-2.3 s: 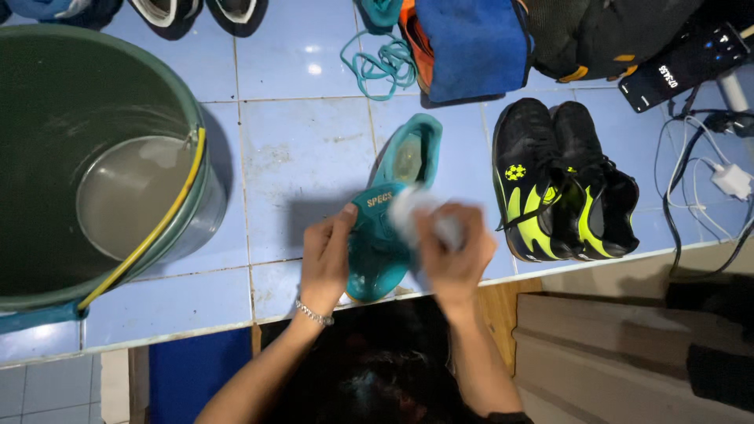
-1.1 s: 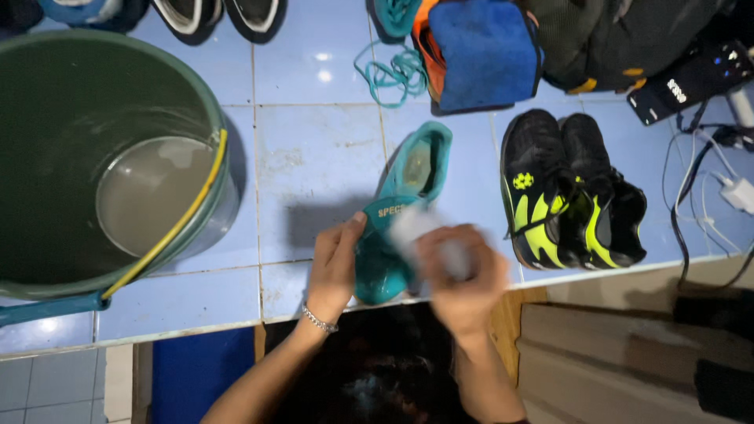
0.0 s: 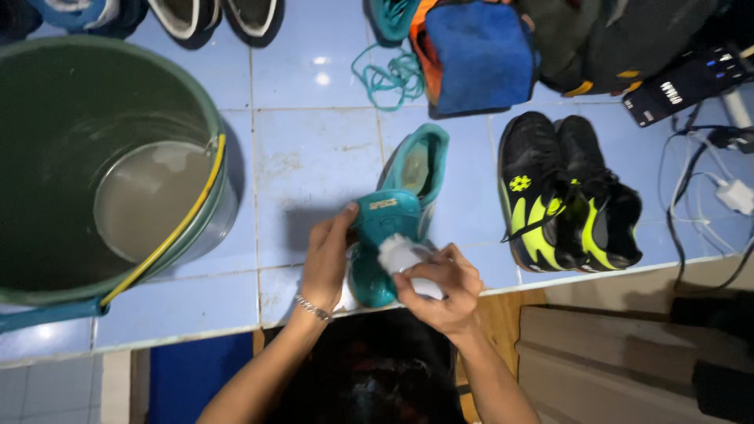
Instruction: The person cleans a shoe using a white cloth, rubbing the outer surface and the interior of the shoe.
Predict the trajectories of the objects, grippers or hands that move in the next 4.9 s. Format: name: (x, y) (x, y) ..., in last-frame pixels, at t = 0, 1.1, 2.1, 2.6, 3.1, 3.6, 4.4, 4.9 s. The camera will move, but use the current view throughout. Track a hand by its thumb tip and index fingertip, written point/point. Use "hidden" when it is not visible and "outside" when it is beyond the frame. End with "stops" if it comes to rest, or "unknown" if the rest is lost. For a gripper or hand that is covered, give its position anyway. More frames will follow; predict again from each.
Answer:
teal sports shoe: (396, 216) (402, 201) (396, 191) (397, 199) (394, 221) stops
white scrub brush: (410, 265) (486, 232) (399, 229) (453, 205) (448, 250) (458, 212) (440, 283) (397, 274)
left hand: (357, 207)/(367, 228) (369, 283)/(378, 289) (354, 280)/(360, 281) (357, 278)/(371, 284) (391, 197)/(391, 191) (381, 200)/(384, 203) (419, 228)/(408, 197) (418, 202)/(397, 187)
right hand: (392, 270)/(404, 280) (501, 216)/(514, 218) (381, 235)/(381, 224) (458, 197)/(461, 191) (468, 243)/(476, 229) (449, 202)/(458, 205) (435, 286)/(449, 272) (377, 303)/(413, 272)

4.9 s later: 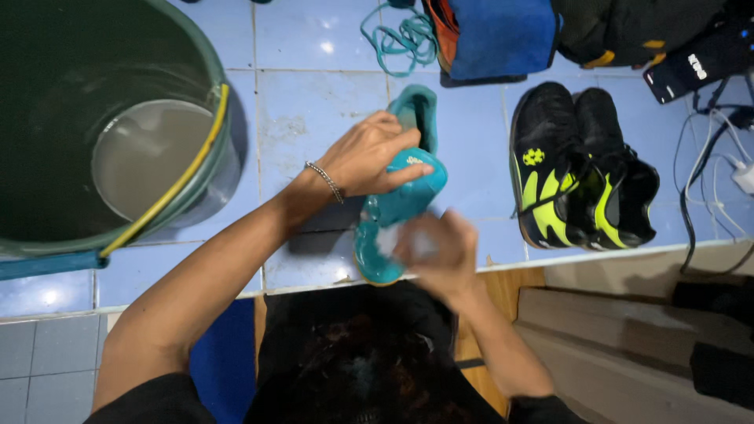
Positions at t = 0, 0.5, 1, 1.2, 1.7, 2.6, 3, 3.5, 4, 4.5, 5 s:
teal sports shoe: (401, 188) (402, 175) (401, 179) (394, 176) (382, 176) (377, 187) (365, 180) (350, 193) (351, 204) (361, 211) (365, 204)
white scrub brush: (406, 243) (362, 210) (391, 261) (442, 220) (411, 226) (412, 259) (413, 244) (419, 126) (414, 142) (460, 153) (394, 220)
left hand: (429, 170)/(408, 154) (427, 169)/(396, 158) (423, 156)/(417, 146) (415, 144)/(396, 144) (403, 156)/(380, 149) (405, 168)/(369, 164) (343, 150)/(343, 169) (334, 110)/(320, 161) (346, 122)/(335, 169) (383, 164)/(364, 183) (358, 173)/(355, 176)
right hand: (385, 271)/(423, 242) (337, 210)/(367, 206) (378, 287)/(393, 251) (435, 215)/(443, 215) (429, 216)/(437, 213) (395, 268)/(423, 261) (408, 269)/(414, 266) (408, 136)/(437, 148) (409, 139)/(427, 149) (471, 143)/(478, 149) (386, 232)/(389, 205)

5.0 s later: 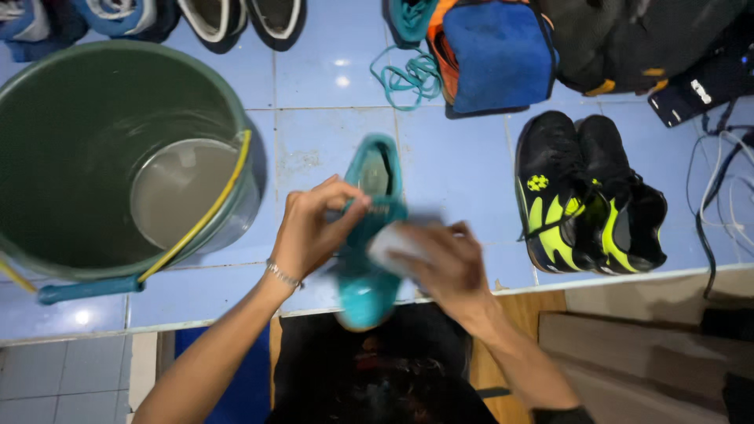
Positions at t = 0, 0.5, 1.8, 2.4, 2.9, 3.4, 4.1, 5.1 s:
teal sports shoe: (371, 232) (374, 214) (374, 210) (376, 206) (376, 207) (375, 202) (376, 210) (362, 209)
white scrub brush: (398, 247) (479, 206) (397, 235) (410, 257) (414, 254) (402, 246) (412, 198) (388, 193)
left hand: (365, 203)/(362, 206) (387, 187)/(374, 196) (376, 176)/(372, 192) (378, 173)/(377, 188) (376, 172)/(373, 189) (377, 174)/(375, 186) (375, 171)/(376, 186) (379, 174)/(370, 189)
right hand: (391, 259)/(393, 233) (487, 197)/(498, 176) (388, 251)/(399, 237) (403, 274)/(412, 270) (400, 274)/(412, 269) (391, 271)/(408, 265) (400, 215)/(417, 214) (369, 215)/(387, 214)

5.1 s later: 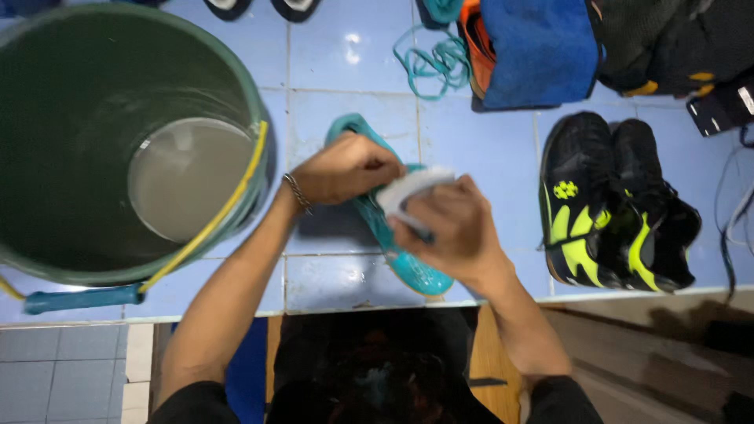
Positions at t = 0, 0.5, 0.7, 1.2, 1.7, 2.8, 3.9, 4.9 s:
teal sports shoe: (379, 208) (381, 209) (390, 201) (393, 202) (395, 199) (382, 185) (396, 188) (390, 179)
white scrub brush: (412, 196) (419, 199) (425, 252) (439, 262) (427, 270) (412, 195) (446, 185) (441, 186)
left hand: (400, 172)/(389, 186) (396, 163)/(387, 187) (400, 163)/(389, 189) (399, 169)/(389, 187) (406, 169)/(391, 188) (391, 157)/(384, 170) (400, 145)/(386, 169) (398, 138)/(371, 169)
right hand: (390, 218)/(409, 218) (393, 220)/(411, 216) (406, 275)/(425, 271) (417, 273)/(438, 271) (415, 297)/(422, 281) (402, 213)/(412, 197) (434, 188)/(457, 197) (428, 188)/(450, 192)

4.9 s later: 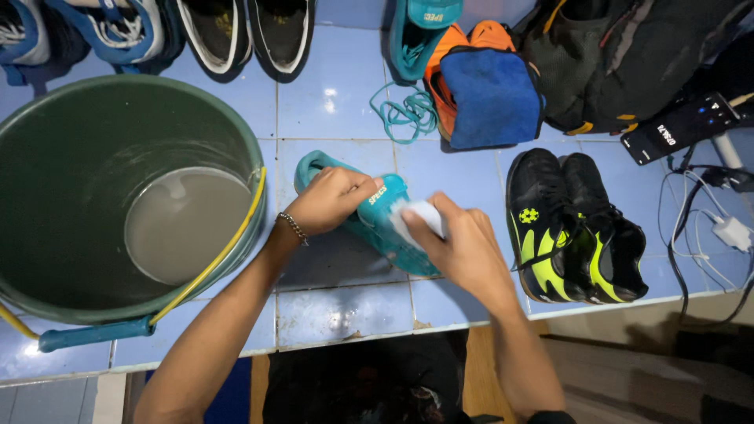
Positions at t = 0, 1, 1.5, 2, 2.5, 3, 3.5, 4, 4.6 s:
white scrub brush: (417, 219) (412, 198) (405, 206) (394, 217) (391, 218) (392, 222) (384, 236) (390, 229) (401, 205)
right hand: (406, 221)/(425, 224) (399, 202)/(417, 194) (390, 212)/(410, 199) (384, 218)/(400, 222) (373, 221)/(399, 229) (379, 222)/(396, 222) (373, 240)/(389, 235) (385, 222)/(399, 229) (401, 211)/(412, 190)

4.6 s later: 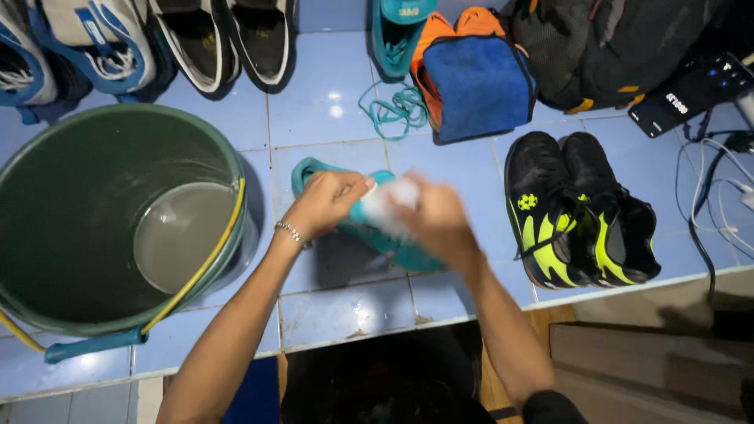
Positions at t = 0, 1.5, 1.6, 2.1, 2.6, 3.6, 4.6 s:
white scrub brush: (391, 203) (397, 213) (422, 180) (415, 191) (416, 190) (389, 215) (429, 211)
right hand: (392, 208)/(402, 186) (377, 214)/(396, 206) (404, 177)/(427, 179) (399, 188)/(416, 190) (395, 190)/(424, 188) (366, 224)/(387, 216) (410, 215)/(436, 205)

